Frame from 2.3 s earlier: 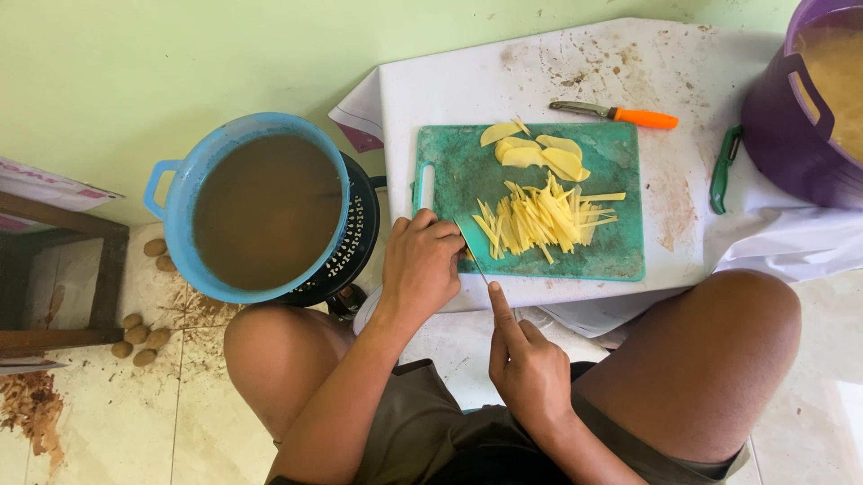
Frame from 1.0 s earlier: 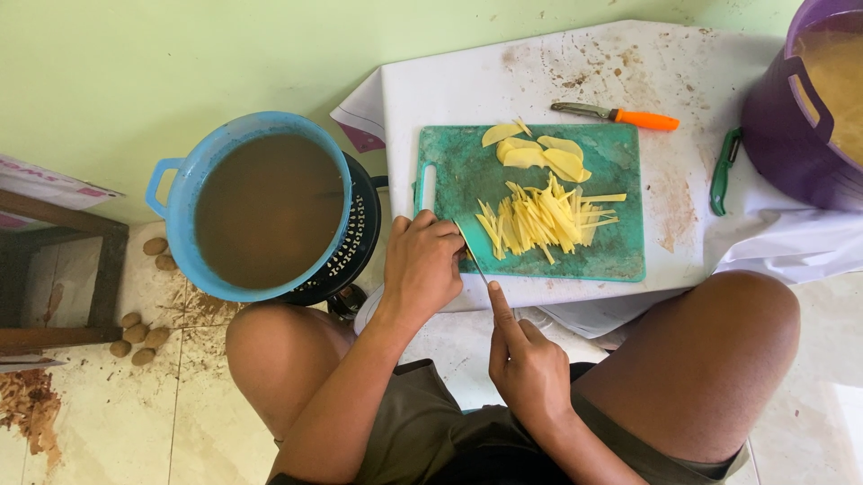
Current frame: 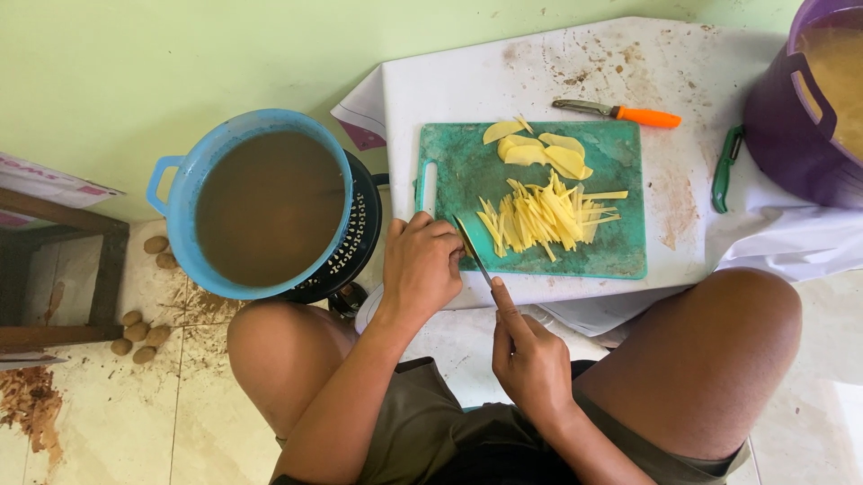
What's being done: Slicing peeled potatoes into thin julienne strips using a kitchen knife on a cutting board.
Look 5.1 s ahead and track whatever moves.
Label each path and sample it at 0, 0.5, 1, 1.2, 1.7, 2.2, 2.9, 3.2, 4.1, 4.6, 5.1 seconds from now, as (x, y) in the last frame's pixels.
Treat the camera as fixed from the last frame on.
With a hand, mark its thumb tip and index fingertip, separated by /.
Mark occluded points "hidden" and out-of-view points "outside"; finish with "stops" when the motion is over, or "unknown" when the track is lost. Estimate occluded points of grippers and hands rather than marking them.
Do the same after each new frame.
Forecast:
black-handled kitchen knife: (489, 282) (488, 283) (484, 277) (494, 284) (487, 283) (485, 279) (490, 284) (490, 285) (485, 278) (546, 262) (547, 254)
left hand: (449, 253)/(456, 256) (446, 253)/(455, 257) (446, 253)/(455, 252) (447, 251)/(456, 255) (446, 253)/(454, 255) (446, 253)/(455, 257) (450, 252)/(455, 242) (450, 252)/(456, 245) (449, 252)/(456, 245) (492, 232)/(487, 231) (524, 251)/(522, 228)
right hand: (507, 324)/(498, 279) (505, 324)/(496, 280) (503, 319)/(495, 275) (514, 327)/(504, 284) (507, 325)/(496, 280) (505, 319)/(496, 276) (508, 326)/(499, 285) (509, 328)/(499, 285) (504, 321)/(494, 276) (561, 305)/(556, 269) (560, 298)/(555, 267)

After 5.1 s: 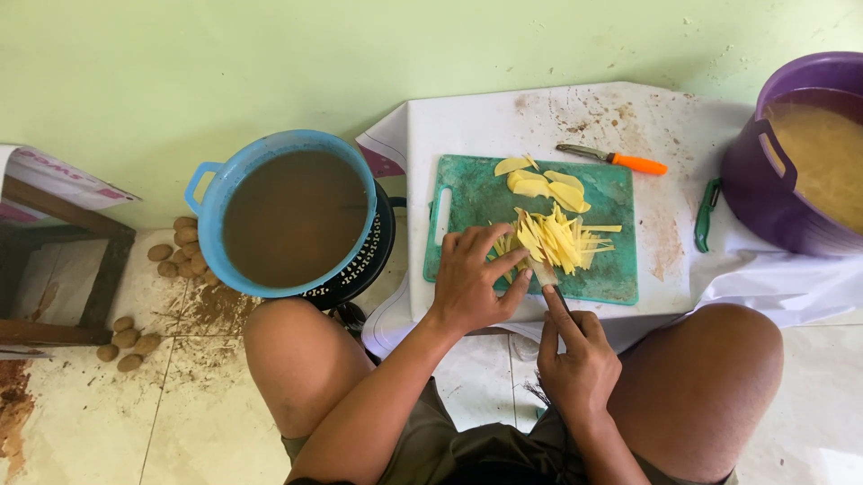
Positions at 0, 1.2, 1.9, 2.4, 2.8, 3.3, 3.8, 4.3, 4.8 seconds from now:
black-handled kitchen knife: (545, 278) (585, 288) (580, 288) (526, 297) (552, 282) (547, 288) (509, 291) (504, 291) (498, 286)
thin pale potato slice: hidden hidden (526, 192) (468, 254) (480, 257) (481, 261) (486, 266) stops
left hand: (527, 270)/(525, 251) (541, 193)/(544, 191) (520, 199)/(523, 197) (464, 261)/(457, 244) (473, 258)/(467, 235) (467, 262)/(470, 252) (473, 269)/(479, 259) stops
right hand: (555, 318)/(552, 289) (590, 337)/(600, 302) (583, 334)/(593, 299) (540, 334)/(539, 302) (562, 315)/(566, 286) (558, 326)/(563, 290) (526, 330)/(516, 295) (525, 331)/(513, 295) (519, 329)/(505, 290)

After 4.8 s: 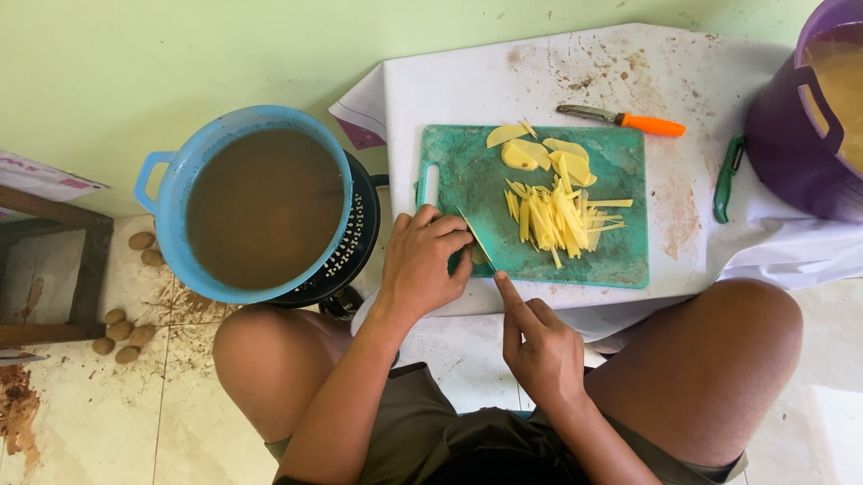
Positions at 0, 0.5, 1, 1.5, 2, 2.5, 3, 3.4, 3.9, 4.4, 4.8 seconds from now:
black-handled kitchen knife: (495, 269) (493, 266) (520, 299) (510, 277) (545, 289) (509, 279) (492, 267) (509, 287) (485, 252) (505, 276) (539, 272)
right hand: (519, 315)/(502, 274) (518, 300)/(494, 268) (546, 340)/(532, 305) (536, 319)/(521, 282) (568, 325)/(557, 292) (533, 316)/(518, 281) (518, 298)/(494, 267) (535, 323)/(512, 290) (508, 285)/(488, 255) (530, 317)/(514, 282) (559, 311)/(552, 277)

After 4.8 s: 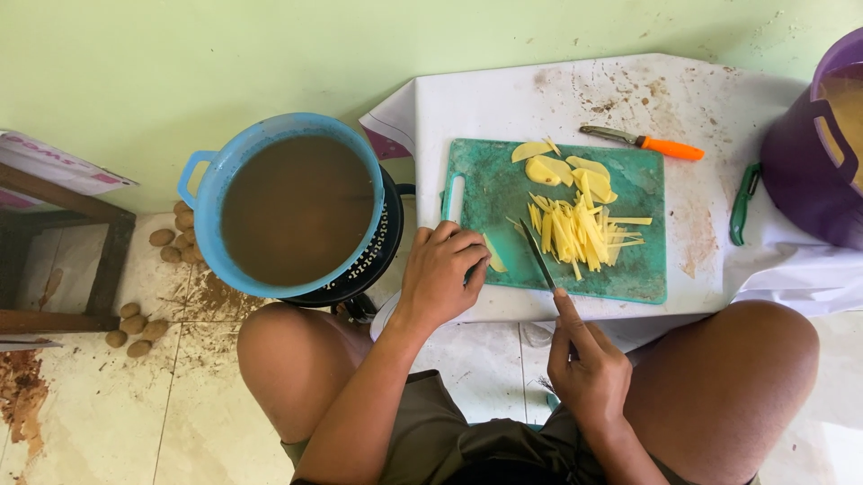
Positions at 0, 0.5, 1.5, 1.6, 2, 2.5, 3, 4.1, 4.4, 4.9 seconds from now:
black-handled kitchen knife: (552, 286) (514, 289) (537, 282) (535, 285) (509, 286) (516, 292) (521, 281) (543, 296) (544, 294) (555, 287)
right hand: (571, 324)/(565, 290) (538, 330)/(522, 294) (553, 313)/(539, 282) (552, 317)/(544, 286) (530, 323)/(517, 290) (538, 329)/(525, 296) (539, 310)/(524, 281) (565, 330)/(557, 299) (566, 330)/(554, 302) (578, 321)/(556, 300)

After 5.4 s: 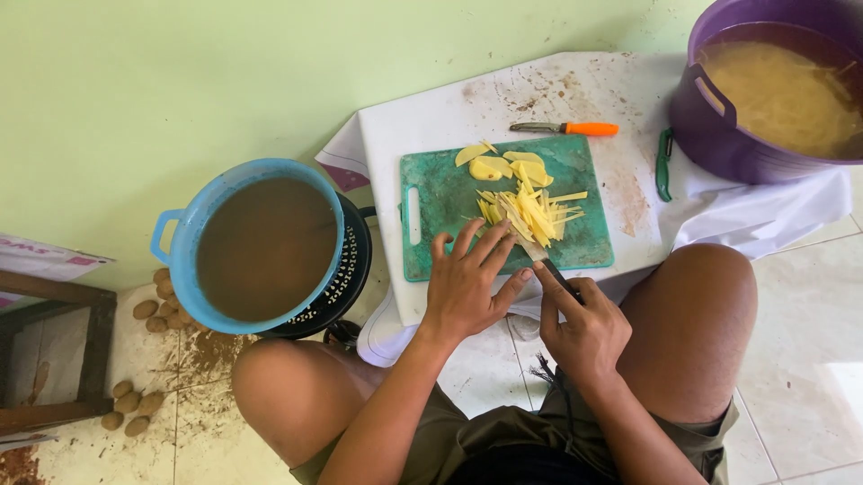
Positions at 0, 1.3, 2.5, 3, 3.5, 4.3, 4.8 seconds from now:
black-handled kitchen knife: (539, 259) (582, 251) (480, 280) (474, 285) (473, 286) (489, 290) (476, 289)
stack of oval potato slices: (489, 168) (500, 172) (453, 259) (449, 253) stops
left hand: (529, 269)/(516, 235) (478, 179)/(490, 168) (438, 261)/(447, 256) (430, 261)/(443, 253) stops
right hand: (559, 282)/(533, 265) (589, 290)/(596, 255) (502, 315)/(487, 280) (496, 319)/(479, 284) (499, 321)/(480, 284) (511, 322)/(497, 290) (499, 322)/(481, 288)

